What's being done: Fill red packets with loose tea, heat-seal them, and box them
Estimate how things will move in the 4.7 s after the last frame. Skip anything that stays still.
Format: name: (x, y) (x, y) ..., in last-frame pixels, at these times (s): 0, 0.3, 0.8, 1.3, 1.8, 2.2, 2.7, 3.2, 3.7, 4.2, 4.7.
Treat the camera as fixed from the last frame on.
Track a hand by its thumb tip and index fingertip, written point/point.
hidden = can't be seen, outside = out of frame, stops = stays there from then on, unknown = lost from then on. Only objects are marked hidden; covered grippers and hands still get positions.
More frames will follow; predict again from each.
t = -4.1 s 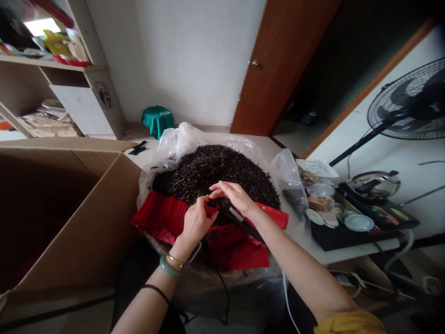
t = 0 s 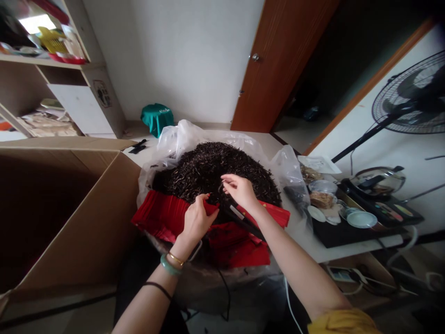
red foil tea packet: (211, 209) (210, 208) (212, 204) (219, 206) (223, 203) (227, 205) (218, 213) (219, 213) (220, 226) (220, 224) (219, 219)
left hand: (214, 210)/(206, 197) (210, 210)/(207, 197) (215, 214)/(208, 191) (219, 208)/(215, 196) (215, 205)/(211, 206) (221, 210)/(213, 210) (221, 211)/(217, 206) (217, 205)/(214, 200) (222, 211)/(217, 213) (222, 210)/(217, 214) (224, 213)/(223, 219)
right hand: (222, 186)/(216, 182) (212, 208)/(210, 202) (216, 204)/(215, 208) (225, 200)/(224, 203) (230, 189)/(230, 195) (231, 188)/(230, 196) (223, 201)/(223, 196) (225, 204)/(227, 208) (223, 207)/(222, 209) (224, 207)/(223, 207) (236, 197)/(231, 201)

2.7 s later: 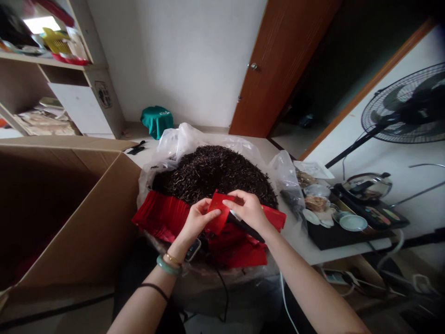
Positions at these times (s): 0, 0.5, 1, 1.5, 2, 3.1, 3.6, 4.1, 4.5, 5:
red foil tea packet: (219, 212) (220, 213) (221, 225) (221, 223) (219, 219) (207, 209) (213, 215) (214, 217) (217, 228) (219, 228)
black handheld heat sealer: (243, 225) (243, 225) (243, 225) (243, 225) (243, 225) (244, 222) (239, 221) (242, 212) (236, 211) (234, 211)
left hand: (222, 210)/(218, 206) (218, 205)/(215, 201) (223, 211)/(218, 213) (222, 210)/(218, 214) (224, 213)/(223, 219) (213, 201)/(210, 206) (220, 207)/(216, 214) (221, 209)/(217, 215) (228, 217)/(223, 224) (232, 228)/(228, 224)
right hand: (223, 201)/(224, 197) (226, 204)/(227, 208) (224, 207)/(223, 209) (225, 207)/(224, 208) (236, 198)/(231, 202) (249, 218)/(246, 218) (235, 223)/(239, 216) (239, 211)/(237, 210) (228, 213)/(226, 209) (228, 211)/(227, 209)

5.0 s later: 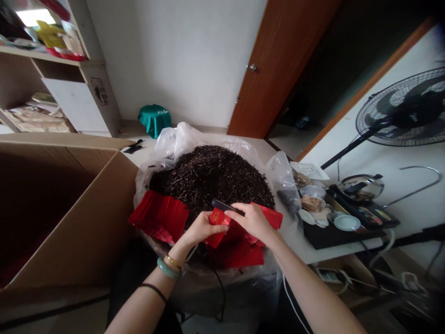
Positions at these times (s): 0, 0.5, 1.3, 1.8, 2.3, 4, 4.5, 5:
red foil tea packet: (217, 228) (218, 226) (218, 228) (219, 231) (218, 226) (217, 223) outside hidden
black handheld heat sealer: (232, 211) (236, 211) (234, 215) (236, 217) (249, 210) (239, 219) (243, 225) (243, 225)
left hand: (230, 228)/(226, 224) (230, 227)/(225, 224) (232, 229)/(227, 226) (233, 229)/(228, 228) (232, 225)/(225, 225) (209, 201)/(205, 214) (48, 202)/(37, 190) (218, 237)/(216, 223)
right hand: (226, 211)/(225, 209) (229, 215)/(229, 211) (227, 219)/(228, 216) (229, 218)/(230, 220) (245, 211)/(247, 208) (247, 214)/(236, 214) (243, 218)/(233, 221) (254, 216)/(250, 213)

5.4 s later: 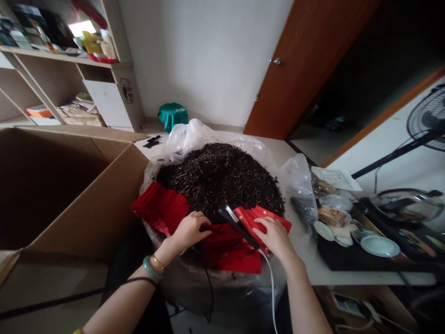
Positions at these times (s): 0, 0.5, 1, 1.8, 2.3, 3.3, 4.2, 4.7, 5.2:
red foil tea packet with gold label: hidden hidden hidden (267, 227) (269, 231) (256, 216) (224, 231) (220, 239) (217, 232)
left hand: (209, 232)/(210, 227) (210, 232)/(209, 233) (207, 224)/(206, 226) (210, 231)/(212, 232) (210, 230)/(211, 231) (212, 228)/(214, 230) (218, 228)/(211, 222) (218, 237)/(222, 230) (215, 223)/(215, 232)
right hand: (256, 227)/(253, 221) (250, 225)/(252, 215) (266, 215)/(269, 212) (269, 215)/(266, 214) (269, 220)/(265, 222) (268, 214)/(263, 211) (233, 226)/(228, 224) (225, 229)/(221, 223) (223, 229)/(221, 223)

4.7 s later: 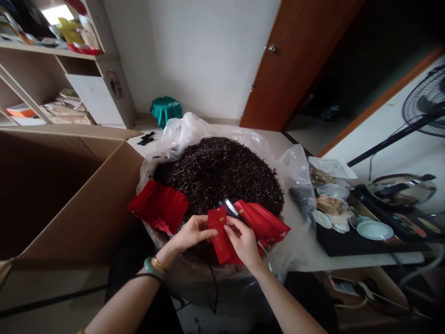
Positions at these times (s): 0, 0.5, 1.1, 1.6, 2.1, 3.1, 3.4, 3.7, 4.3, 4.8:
red foil tea packet with gold label: (222, 235) (218, 228) (215, 216) (212, 211) (215, 214) (214, 220) stops
left hand: (220, 233)/(224, 225) (215, 219)/(216, 228) (212, 215)/(210, 217) (211, 214)/(210, 215) (214, 218)/(213, 222) (215, 223)/(215, 201) (207, 217)/(210, 199) (208, 216)/(211, 209) (208, 220)/(209, 207) (213, 219)/(212, 211)
right hand: (226, 225)/(222, 218) (225, 225)/(222, 218) (220, 235)/(224, 212) (220, 234)/(219, 232) (226, 229)/(235, 229) (230, 227)/(221, 225) (229, 231)/(219, 232) (218, 239)/(210, 235) (220, 237)/(208, 228) (218, 238)/(210, 231)

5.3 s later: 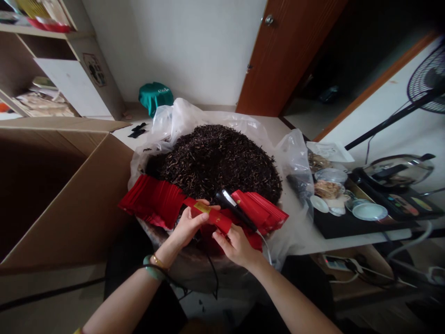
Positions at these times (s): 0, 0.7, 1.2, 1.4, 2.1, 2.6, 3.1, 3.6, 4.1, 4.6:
red foil tea packet with gold label: (210, 215) (208, 215) (212, 217) (209, 214) (220, 224) (220, 233) (222, 229) (220, 213) (199, 206) (201, 203)
left hand: (209, 214)/(208, 204) (209, 216)/(209, 197) (210, 223)/(206, 206) (207, 218)/(205, 201) (214, 244)/(215, 207) (220, 246)/(221, 223) (228, 247)/(225, 219) (228, 233)/(225, 206) (212, 214)/(209, 189) (215, 215)/(200, 182)
right hand: (214, 234)/(208, 229) (212, 239)/(209, 232) (233, 211)/(214, 216) (230, 217)/(210, 219) (224, 234)/(214, 224) (223, 249)/(212, 241) (223, 235)/(217, 240) (221, 225)/(217, 228) (202, 209)/(195, 194) (208, 177)/(204, 167)

